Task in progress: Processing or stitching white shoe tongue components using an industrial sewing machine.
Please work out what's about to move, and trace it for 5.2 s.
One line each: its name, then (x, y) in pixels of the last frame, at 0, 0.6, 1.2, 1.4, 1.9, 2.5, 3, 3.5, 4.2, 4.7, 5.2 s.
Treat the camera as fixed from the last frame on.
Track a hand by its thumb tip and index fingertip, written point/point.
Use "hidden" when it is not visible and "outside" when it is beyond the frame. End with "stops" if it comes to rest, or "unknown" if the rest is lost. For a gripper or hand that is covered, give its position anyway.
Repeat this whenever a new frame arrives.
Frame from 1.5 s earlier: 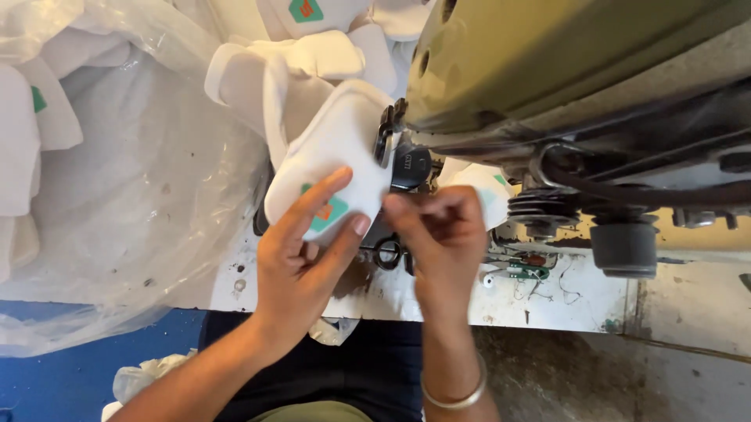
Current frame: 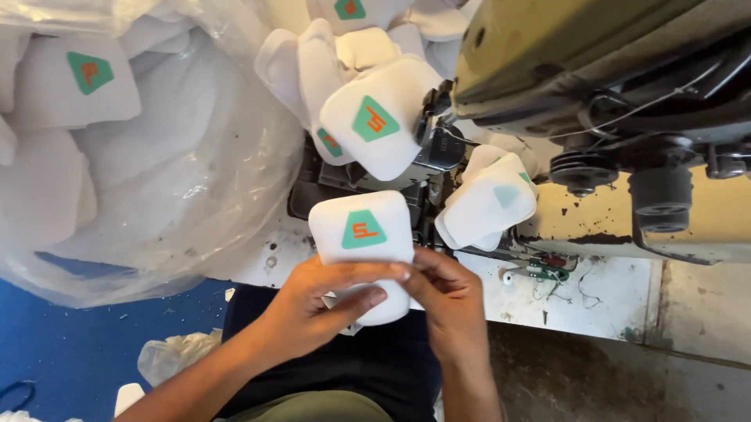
white shoe tongue with green logo: (361, 256) (376, 153) (390, 127) (394, 110) (355, 122) (374, 149) (380, 121) stops
white shoe tongue with green logo: (73, 84) (73, 84) (73, 84) (73, 84) (73, 84) (73, 84) (73, 84) (289, 290) (405, 245) (494, 203) (514, 204)
white shoe tongue with green logo: hidden hidden hidden hidden hidden hidden hidden hidden hidden (21, 155) (351, 283)
left hand: (380, 302)/(392, 264) (408, 216)/(403, 125) (394, 186)/(415, 106) (392, 161)/(425, 92) (362, 160)/(352, 118) (397, 193)/(390, 145) (284, 146)/(281, 112) (248, 294)/(263, 296) (367, 289)/(383, 260) (58, 190)/(15, 165) (317, 305)/(309, 251)
right hand: (401, 272)/(400, 250) (653, 238)/(693, 243) (478, 206)/(486, 214) (426, 167)/(446, 194) (428, 167)/(452, 195) (543, 218)/(592, 231) (690, 290)/(742, 303) (385, 249)/(360, 219) (450, 261)/(458, 246) (497, 232)/(536, 220) (384, 292)/(370, 271)

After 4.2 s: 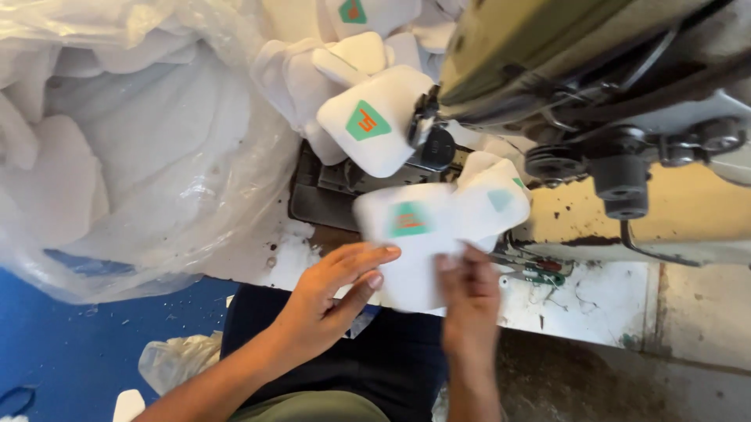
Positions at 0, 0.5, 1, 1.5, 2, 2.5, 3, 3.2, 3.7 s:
white shoe tongue with green logo: (411, 246) (501, 210) (516, 215) stops
white shoe tongue with green logo: hidden (79, 138) (362, 268) (389, 216) (395, 164) (404, 146) (370, 136) (370, 141) (379, 164)
left hand: (374, 279)/(391, 253) (96, 173)/(61, 148) (325, 292)/(321, 241) (435, 269)/(431, 202) (412, 214)/(432, 137) (408, 185)/(444, 118) (409, 171)/(399, 117) (373, 153)/(358, 115) (412, 208)/(406, 165)
right hand: (453, 263)/(461, 250) (499, 237)/(536, 227) (389, 286)/(376, 266) (443, 214)/(450, 198) (705, 294)/outside (452, 194)/(460, 210) (449, 172)/(470, 198) (451, 171)/(469, 200) (445, 186)/(467, 202)

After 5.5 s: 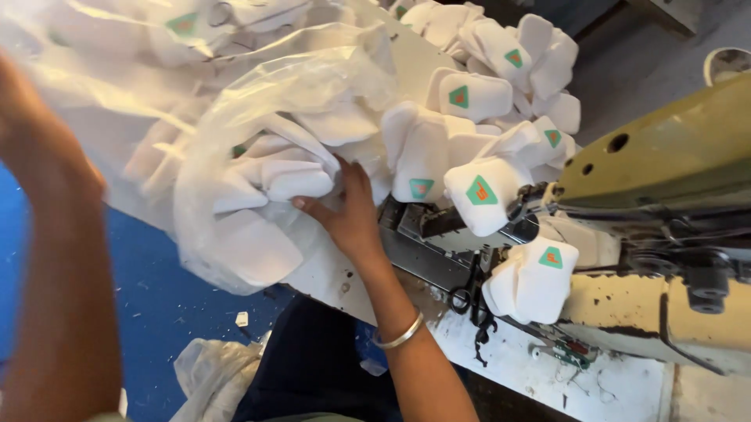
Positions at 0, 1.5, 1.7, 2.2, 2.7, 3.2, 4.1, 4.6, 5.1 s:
white shoe tongue with green logo: hidden (411, 293) (446, 325) (440, 354) (456, 338) (478, 244) (496, 219) (509, 191) (480, 201)
clear plastic bag of shoe tongues: (270, 164) (292, 173) stops
left hand: (34, 121)/(6, 84) (409, 332)/(395, 306) (436, 369)/(424, 335) (469, 404)/(485, 369) (491, 405)/(515, 358) (538, 302)/(541, 233) (533, 271)/(546, 212) (544, 235)/(560, 186) (505, 214)/(498, 178)
right hand: (297, 202)/(342, 154) (453, 350)/(445, 318) (487, 352)/(485, 327) (475, 395)/(466, 370) (505, 365)/(497, 343) (535, 258)/(556, 265) (563, 269)/(557, 285) (554, 248)/(564, 275) (550, 249)/(563, 277)

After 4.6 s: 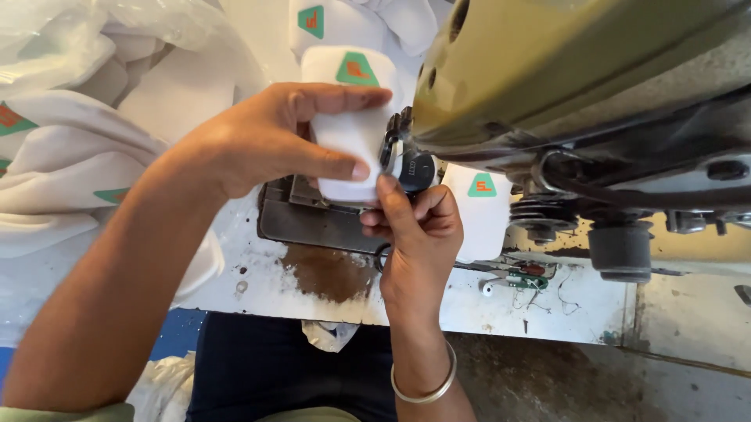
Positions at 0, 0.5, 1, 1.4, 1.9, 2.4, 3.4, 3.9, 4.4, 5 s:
white shoe tongue with green logo: (349, 123) (314, 148) (326, 187) (339, 151) stops
white shoe tongue with green logo: (202, 260) (202, 260) (202, 260) (202, 260) (157, 269) (310, 332) (346, 348) (344, 248) (339, 188) (350, 161)
left hand: (358, 176)/(381, 101) (299, 164)/(279, 116) (350, 248)/(337, 205) (356, 189)/(354, 146) (176, 315)/(164, 282) (246, 403)/(221, 339) outside/(379, 376) (384, 318)/(372, 250) (367, 258)/(368, 162) (347, 230)/(387, 140)
right hand: (391, 185)/(417, 215) (390, 188)/(419, 216) (381, 209)/(410, 219) (691, 283)/(742, 312) (584, 279)/(596, 278) (344, 326)/(318, 306) (394, 362)/(380, 343) (397, 257)/(400, 233) unknown

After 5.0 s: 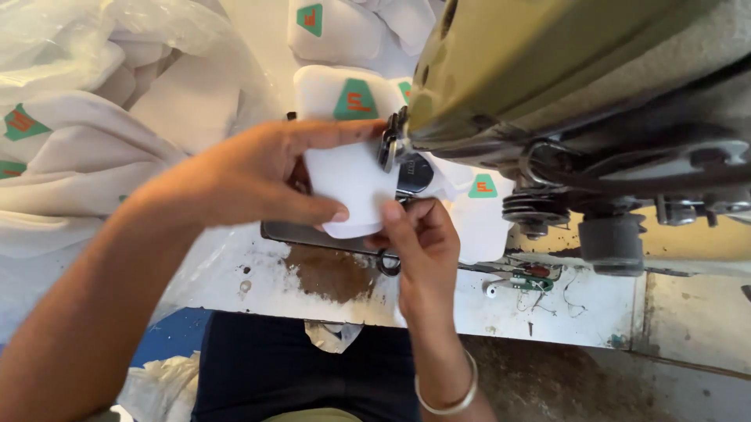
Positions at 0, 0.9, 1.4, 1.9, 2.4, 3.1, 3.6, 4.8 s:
white shoe tongue with green logo: (347, 150) (296, 138) (318, 187) (319, 149) (325, 144) stops
white shoe tongue with green logo: (82, 191) (82, 191) (82, 191) (82, 191) (79, 180) (306, 290) (343, 286) (334, 167)
left hand: (342, 217)/(383, 127) (287, 164)/(272, 116) (339, 256)/(331, 212) (343, 187)/(337, 137) (128, 212)/(98, 153) (297, 346)/(309, 307) (365, 358)/(369, 300) (353, 246)/(361, 146)
right hand: (400, 210)/(404, 224) (372, 188)/(404, 215) (381, 196)/(409, 219) (570, 268)/(616, 280) unknown

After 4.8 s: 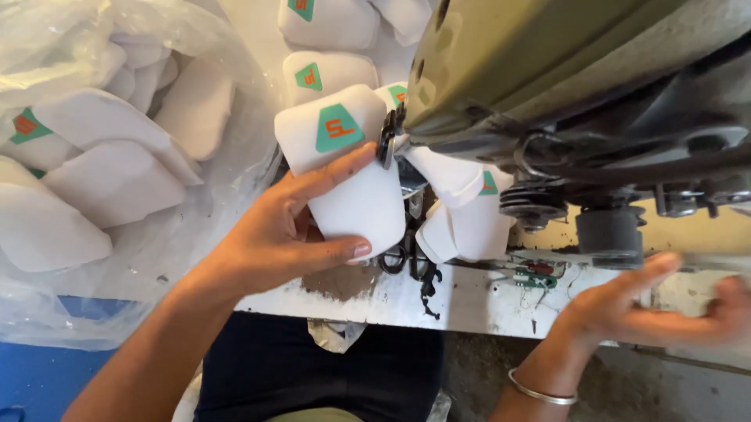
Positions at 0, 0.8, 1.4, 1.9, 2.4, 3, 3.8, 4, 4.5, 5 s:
white shoe tongue with green logo: (343, 171) (340, 125) (298, 139) (322, 194) (334, 162) (349, 144) stops
white shoe tongue with green logo: (115, 184) (115, 184) (115, 184) (115, 184) (115, 184) (105, 199) (341, 328) (351, 323) (339, 221) (338, 180)
left hand: (364, 249)/(372, 151) (347, 179)/(375, 102) (292, 168)/(258, 114) (350, 259)/(337, 220) (356, 197)/(353, 152) (120, 212)/(101, 175) (324, 373)/(353, 342) (359, 389)/(380, 347) (389, 289)/(362, 205) (358, 255)/(366, 160)
right hand: (675, 266)/(712, 282) (389, 182)/(419, 210) (385, 187)/(415, 221) (387, 211)/(416, 224) unknown

